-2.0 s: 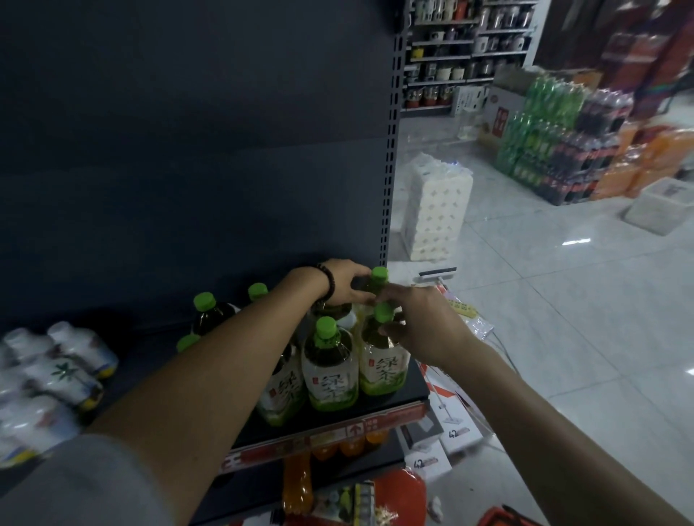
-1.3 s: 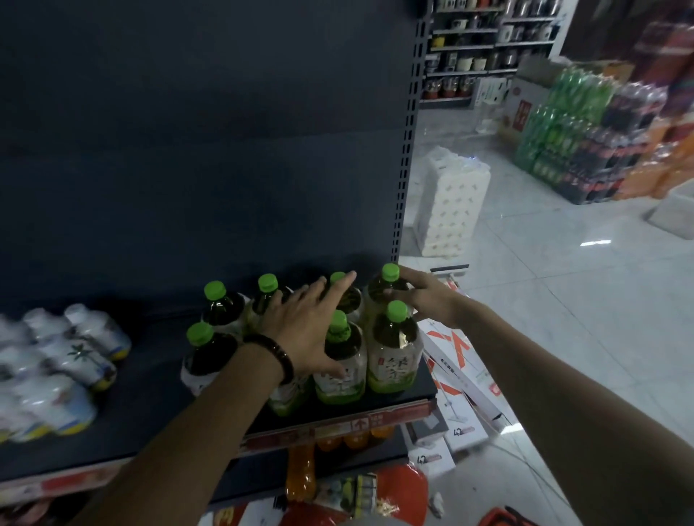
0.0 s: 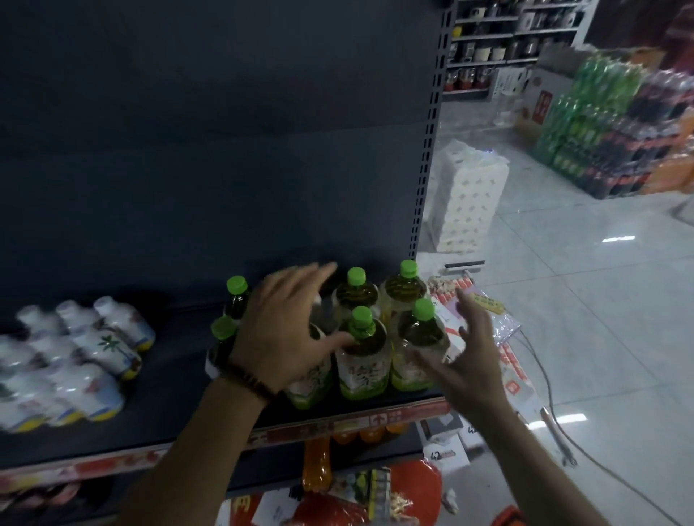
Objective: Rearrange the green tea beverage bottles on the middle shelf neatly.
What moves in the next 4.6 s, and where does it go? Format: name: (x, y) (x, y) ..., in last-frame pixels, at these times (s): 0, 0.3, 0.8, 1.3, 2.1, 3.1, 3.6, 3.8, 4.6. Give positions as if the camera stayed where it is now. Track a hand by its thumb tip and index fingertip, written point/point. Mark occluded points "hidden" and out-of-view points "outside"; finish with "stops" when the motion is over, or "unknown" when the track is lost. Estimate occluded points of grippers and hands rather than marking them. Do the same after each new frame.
large green tea bottle: (362, 357) (357, 354) (357, 355) (360, 353) (350, 346) stops
large green tea bottle: (309, 377) (291, 360) (296, 367) (301, 363) (302, 364) (300, 362) (297, 365) (297, 364) (303, 356)
large green tea bottle: (221, 347) (221, 347) (221, 347) (221, 347) (221, 347) (216, 366) (224, 370) (229, 371) (221, 370)
large green tea bottle: (289, 297) (289, 297) (289, 297) (289, 297) (305, 303) (300, 306) stops
left hand: (356, 338)/(329, 262) (315, 376)/(275, 331) (306, 378)/(293, 327) (319, 380)/(289, 308) (314, 298)/(315, 282) (225, 381)/(200, 349) (242, 381)/(223, 339) (248, 382)/(225, 339) (229, 294)/(236, 276)
right hand: (407, 349)/(451, 297) (346, 397)/(355, 362) (348, 392)/(357, 342) (351, 395)/(358, 346) (316, 371)/(324, 335) (298, 378)/(324, 325) (292, 371)/(322, 325) (291, 373)/(322, 325) (223, 403)/(255, 336)

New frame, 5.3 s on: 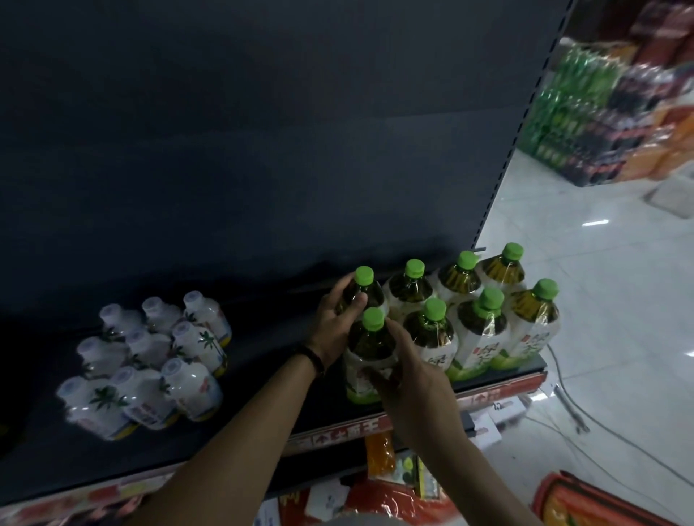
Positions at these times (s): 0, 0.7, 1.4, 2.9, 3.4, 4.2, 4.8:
large green tea bottle: (369, 356) (382, 356) (390, 356) hidden hidden hidden hidden
left hand: (370, 294)/(366, 271) (348, 328)/(363, 323) (340, 335)/(360, 327) outside outside outside outside
right hand: (365, 372)/(391, 316) (393, 405)/(412, 351) (400, 408)/(413, 352) outside outside outside outside

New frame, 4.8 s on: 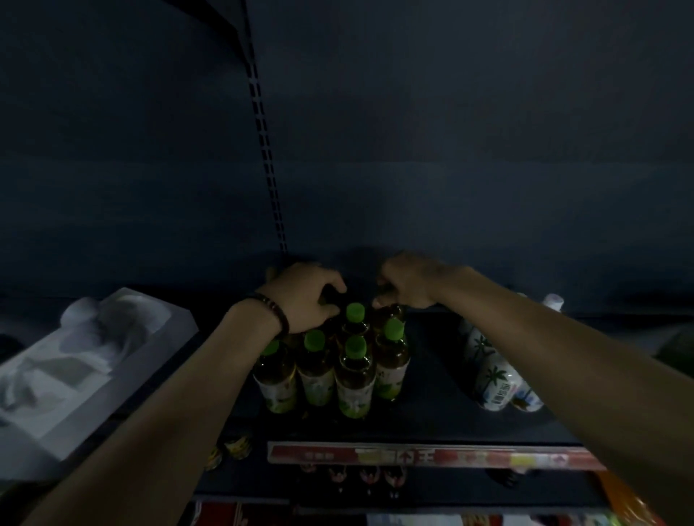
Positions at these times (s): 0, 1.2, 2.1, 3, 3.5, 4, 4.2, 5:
small green tea bottle: hidden (298, 315) (298, 315) (298, 315) (298, 315) (298, 315) (298, 315) (270, 316)
small green tea bottle: (391, 361) (404, 374) (402, 375) (396, 374) (396, 367) (397, 375) stops
small green tea bottle: (317, 370) (315, 367) (316, 365) hidden hidden hidden (326, 386) (314, 369)
left hand: (341, 308)/(346, 290) (370, 426)/(335, 392) (377, 419)/(342, 380) (357, 367)/(364, 324) (366, 365)/(361, 314) (376, 357)/(363, 322) (336, 330)/(343, 318) (291, 384)/(268, 364)
right hand: (374, 303)/(390, 293) (391, 407)/(403, 359) (389, 408)/(405, 372) (389, 401)/(401, 370) (387, 402)/(403, 366) (379, 307)/(376, 298) (385, 312)/(384, 311) (271, 306)/(266, 283)

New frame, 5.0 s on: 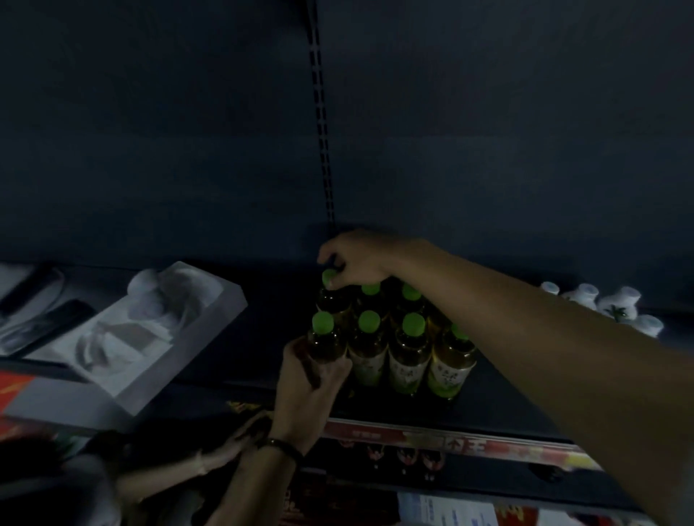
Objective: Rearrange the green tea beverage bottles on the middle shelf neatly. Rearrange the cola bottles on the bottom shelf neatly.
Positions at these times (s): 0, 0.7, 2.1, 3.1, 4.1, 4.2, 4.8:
left hand: (346, 364)/(323, 343) (342, 368)/(322, 339) (348, 368)/(320, 341) (337, 369)/(324, 333) outside outside outside
right hand: (327, 286)/(320, 262) (320, 298)/(348, 284) (344, 336)/(375, 315) (361, 338)/(366, 319) outside outside outside

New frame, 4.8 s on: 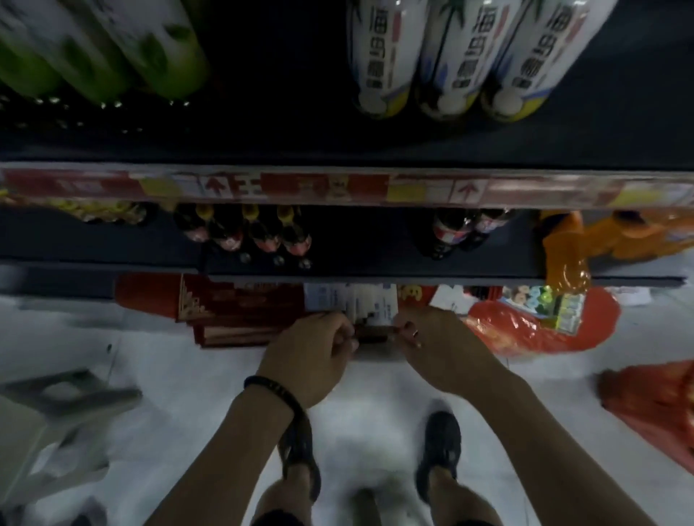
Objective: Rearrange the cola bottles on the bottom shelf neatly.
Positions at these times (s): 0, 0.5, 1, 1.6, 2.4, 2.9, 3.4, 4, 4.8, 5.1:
yellow-capped cola bottle: (295, 236) (295, 236) (295, 236) (295, 237) (355, 219) (350, 237) stops
yellow-capped cola bottle: (264, 234) (264, 234) (264, 234) (264, 240) (318, 230) (322, 239) stops
yellow-capped cola bottle: (226, 232) (226, 232) (226, 232) (226, 232) (226, 232) (226, 232) (230, 224) (199, 246) (199, 226) (199, 223)
yellow-capped cola bottle: hidden (244, 223) (244, 223) (244, 223) (244, 223) (244, 223) (244, 223) (244, 223) (241, 237) (248, 221)
left hand: (354, 339)/(351, 334) (371, 271)/(369, 257) (312, 329)/(313, 319) (280, 271)/(263, 254) (329, 255)/(311, 238) (276, 261)/(261, 261) (251, 255)/(228, 246) (221, 274)/(204, 257) (223, 259)/(197, 241) (225, 253)/(194, 240)
right hand: (390, 335)/(393, 327) (393, 267)/(397, 259) (334, 317)/(339, 302) (302, 271)/(316, 254) (341, 255)/(355, 230) (341, 261)/(363, 249) (255, 252)/(255, 242) (216, 272)/(214, 258) (247, 255)/(255, 249) (256, 244)/(272, 223)

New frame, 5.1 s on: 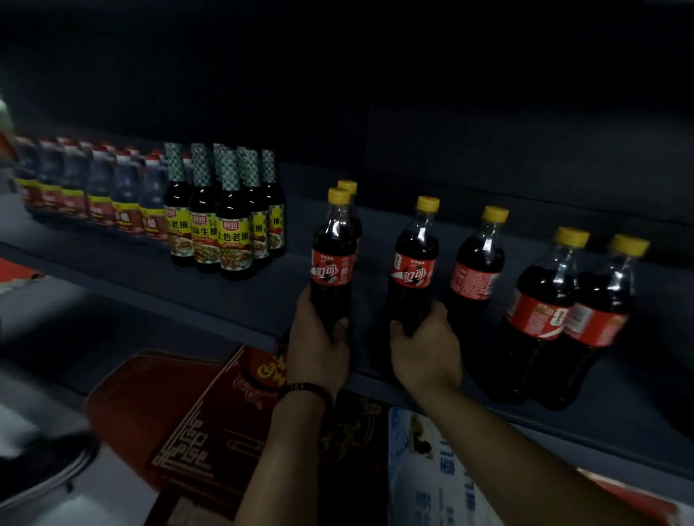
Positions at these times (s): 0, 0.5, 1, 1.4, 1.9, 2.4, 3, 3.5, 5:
yellow-capped cola bottle: (333, 265) (331, 263) (331, 263) (330, 263) (330, 263) (330, 263) (330, 263) (329, 263) (348, 269)
yellow-capped cola bottle: (413, 268) (380, 260) (380, 258) (389, 247) stops
yellow-capped cola bottle: (474, 280) (474, 280) (474, 280) (474, 280) (473, 280) (448, 293) (395, 288) (390, 282) (385, 276)
left hand: (342, 320)/(314, 282) (338, 319)/(311, 280) (338, 319)/(309, 279) (360, 308)/(346, 283) (483, 333)/(455, 300) (445, 348)/(429, 317) (367, 324)/(361, 309) (333, 320)/(308, 298) (571, 345)/(510, 300)
right hand: (396, 319)/(427, 300) (359, 304)/(390, 295) (365, 305)/(385, 299) (443, 364)/(443, 333) (520, 417)/(500, 367) (462, 406)/(464, 366) (375, 352)/(390, 328) (360, 343)/(379, 321) (536, 413)/(540, 370)

